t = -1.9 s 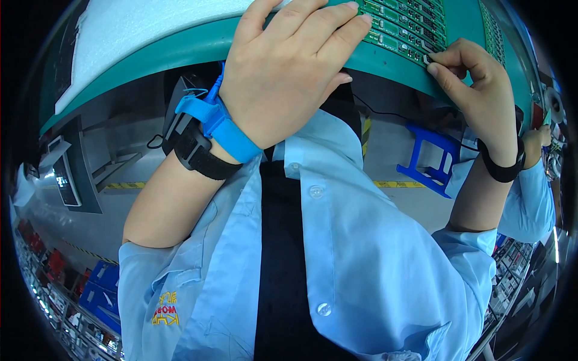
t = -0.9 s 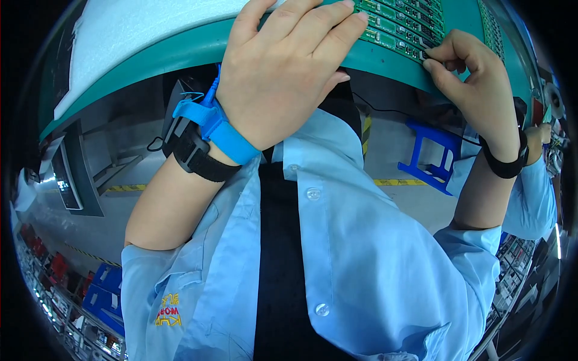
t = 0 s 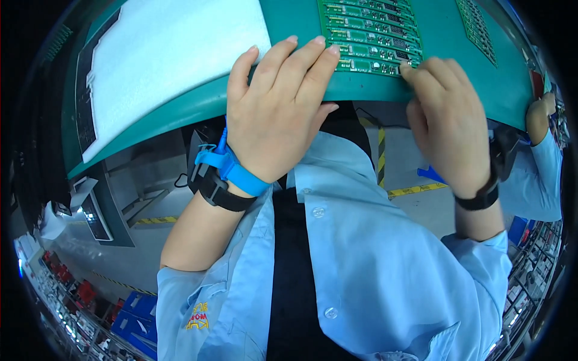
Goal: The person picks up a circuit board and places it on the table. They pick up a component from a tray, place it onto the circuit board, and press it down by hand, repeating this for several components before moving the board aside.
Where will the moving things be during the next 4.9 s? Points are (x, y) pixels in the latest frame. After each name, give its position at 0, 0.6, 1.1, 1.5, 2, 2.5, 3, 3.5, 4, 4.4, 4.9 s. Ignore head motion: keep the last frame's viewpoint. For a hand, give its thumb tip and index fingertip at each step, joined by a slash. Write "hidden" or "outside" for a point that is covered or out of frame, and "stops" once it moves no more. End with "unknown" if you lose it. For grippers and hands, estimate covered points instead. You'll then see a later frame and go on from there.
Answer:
green circuit board panel: (372, 29) (374, 22) (377, 26) (470, 27) (505, 58) (500, 55) (509, 58) stops
left hand: (325, 106)/(341, 53) (334, 109)/(341, 52) (336, 124)/(349, 70) (338, 104)/(349, 54) (326, 108)/(350, 69) (327, 109)/(354, 71) (332, 121)/(348, 78) (99, 89)/(77, 82) unknown
right hand: (416, 87)/(411, 71) (432, 77)/(435, 61) (447, 64)/(434, 59) (505, 83)/(499, 75) (519, 90)/(516, 90) (521, 94)/(507, 91) (506, 62)/(500, 50) (328, 23)/outside (324, 30)/(323, 7) (322, 42)/(322, 15) (319, 39)/(319, 13)

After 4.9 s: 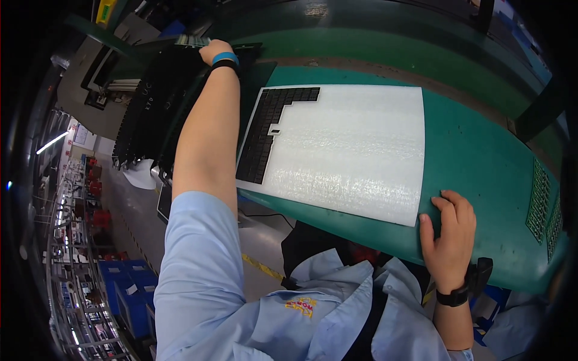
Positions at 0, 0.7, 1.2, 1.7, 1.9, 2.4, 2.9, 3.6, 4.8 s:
green circuit board panel: (193, 41) (413, 214) (456, 209) stops
small black component: hidden hidden hidden hidden hidden (300, 113) (395, 217) (493, 185) (480, 160)
left hand: (228, 40)/(226, 44) (354, 207)/(367, 190) (349, 218)/(357, 209) (303, 165)/(288, 138) (303, 146)/(289, 125) (301, 119)/(294, 118) (387, 215)/(398, 205) (426, 244)/(442, 225) unknown
right hand: (434, 219)/(443, 202) (439, 253)/(447, 224) (462, 248)/(467, 227) (467, 233)/(475, 218) (470, 224)/(474, 211) (466, 223)/(469, 212) (460, 251)/(466, 236) (496, 194)/(497, 183) (482, 165)/(484, 158)

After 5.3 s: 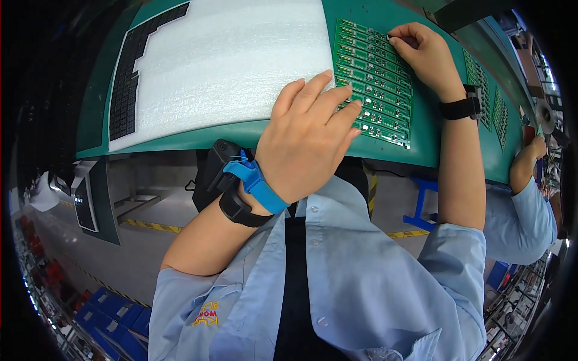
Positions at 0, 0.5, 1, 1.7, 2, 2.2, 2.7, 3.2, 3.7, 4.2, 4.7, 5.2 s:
small black component: hidden hidden hidden hidden hidden hidden hidden (190, 11) outside (397, 43) stops
right hand: (393, 40)/(393, 34) (394, 40)/(395, 34) (394, 40)/(395, 33) (394, 41)/(394, 35) (400, 46)/(392, 37) (403, 47)/(390, 34) outside (191, 14)/(194, 4) outside (402, 48)/(402, 42) stops

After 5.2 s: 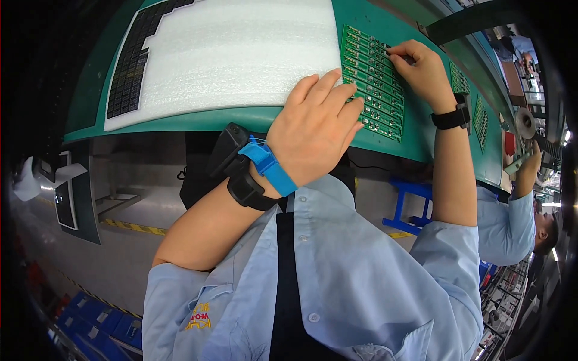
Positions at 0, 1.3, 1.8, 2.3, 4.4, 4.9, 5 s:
small black component: hidden (354, 8) (386, 58) (383, 56) hidden (387, 58) (387, 58)
small black component: hidden hidden hidden hidden (381, 41) (383, 66) (382, 65)
right hand: (392, 56)/(392, 50) (357, 15)/(355, 7) (389, 62)/(390, 55) (388, 59)/(387, 53) (380, 39)/(377, 33) (389, 70)/(388, 62) (386, 69)/(386, 62)

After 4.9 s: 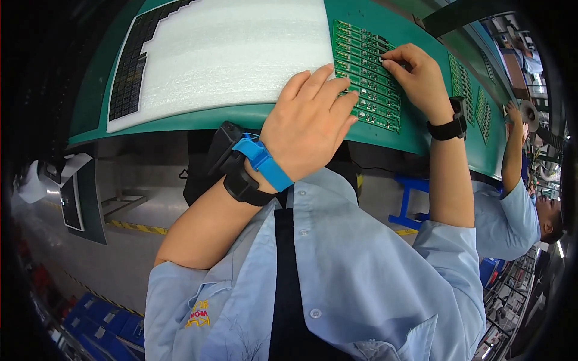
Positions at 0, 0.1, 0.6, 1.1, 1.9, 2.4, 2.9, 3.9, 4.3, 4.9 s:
small black component: hidden hidden hidden hidden hidden outside (389, 63) (388, 69) (389, 69) hidden
right hand: (387, 63)/(386, 55) (384, 62)/(384, 55) (386, 62)/(387, 56) (389, 64)/(384, 55) outside outside (392, 64)/(390, 57) (391, 73)/(391, 67) (394, 73)/(391, 66) outside

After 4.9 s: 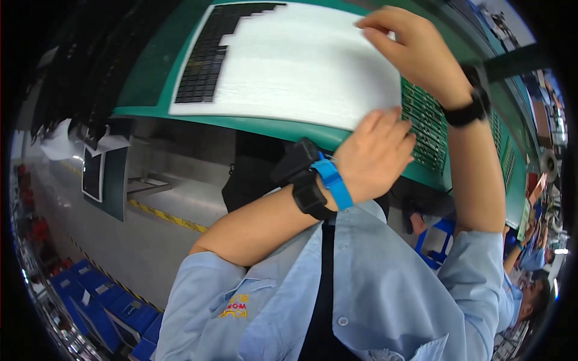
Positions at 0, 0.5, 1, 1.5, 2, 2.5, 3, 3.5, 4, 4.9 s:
small black component: hidden (270, 9) (438, 102) (432, 122) (431, 120) (432, 121) (432, 120) hidden hidden (433, 122)
small black component: hidden hidden hidden hidden hidden hidden hidden hidden (259, 11) (434, 132)
right hand: (371, 32)/(366, 23) (273, 11)/(278, 8) (442, 105)/(441, 97) (436, 127)/(437, 121) (436, 125)/(436, 119) (435, 125)/(436, 121) (442, 131)/(439, 118) (346, 21)/(341, 12) (263, 11)/(270, 9) (438, 137)/(438, 128)

